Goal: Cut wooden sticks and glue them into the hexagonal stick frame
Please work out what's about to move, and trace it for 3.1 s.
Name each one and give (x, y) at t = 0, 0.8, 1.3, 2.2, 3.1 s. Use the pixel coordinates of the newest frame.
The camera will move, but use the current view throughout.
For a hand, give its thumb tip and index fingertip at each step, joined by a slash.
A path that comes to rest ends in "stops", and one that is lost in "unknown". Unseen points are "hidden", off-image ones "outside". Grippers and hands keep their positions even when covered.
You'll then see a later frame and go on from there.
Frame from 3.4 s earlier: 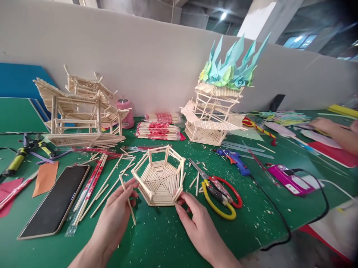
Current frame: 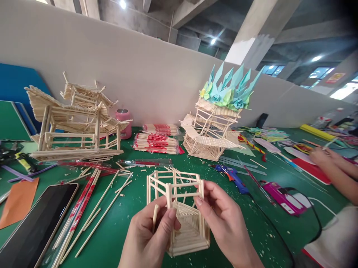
hexagonal wooden stick frame: (179, 211) (182, 207) (182, 203) (184, 197) (170, 196)
short wooden stick: (156, 216) (159, 213) (213, 219) (181, 207) (135, 193)
left hand: (180, 207)/(181, 224) (179, 205)/(185, 209) (219, 212)/(218, 194) (194, 200)/(194, 193) (156, 188)/(153, 187)
right hand: (196, 195)/(193, 188) (199, 187)/(196, 186) (211, 183)/(207, 181) (206, 182)/(203, 177) (182, 189)/(178, 186)

